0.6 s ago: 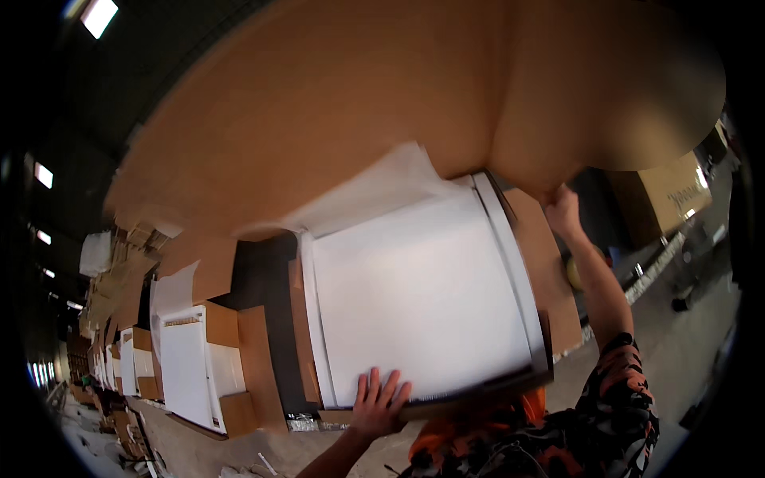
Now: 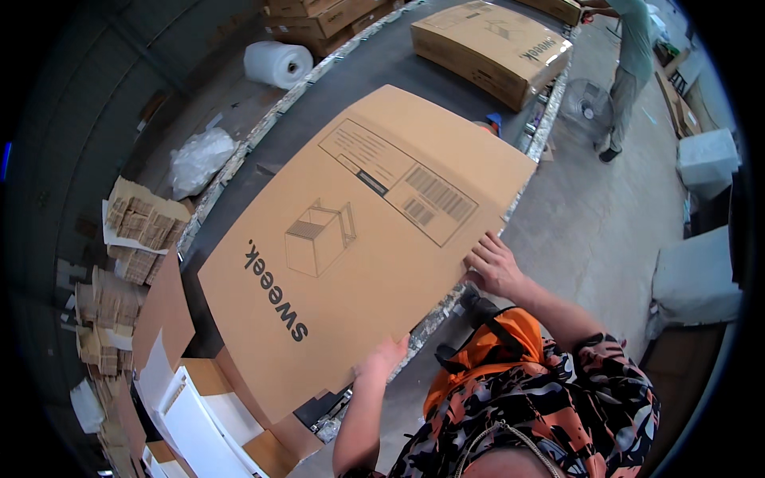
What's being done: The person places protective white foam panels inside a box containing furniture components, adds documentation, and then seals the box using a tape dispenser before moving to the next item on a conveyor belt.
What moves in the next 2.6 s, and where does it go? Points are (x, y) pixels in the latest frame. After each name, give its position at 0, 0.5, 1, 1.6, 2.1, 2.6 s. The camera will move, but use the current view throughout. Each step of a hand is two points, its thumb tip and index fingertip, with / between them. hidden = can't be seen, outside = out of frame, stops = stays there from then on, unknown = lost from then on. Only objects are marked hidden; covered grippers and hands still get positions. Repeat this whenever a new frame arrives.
sweeek cardboard box with hinged lid: (353, 245) (360, 244) (382, 202) (376, 208) (379, 213) (420, 189)
left hand: (404, 332)/(383, 318) (406, 339)/(373, 288) (389, 331)/(360, 284) (291, 172)/(272, 163) (277, 148)/(266, 159) (455, 281)/(435, 231)
right hand: (465, 280)/(464, 250) (465, 279)/(462, 253) (431, 256)/(433, 233) (438, 255)/(438, 232) (455, 250)/(453, 231) (468, 251)/(455, 237)

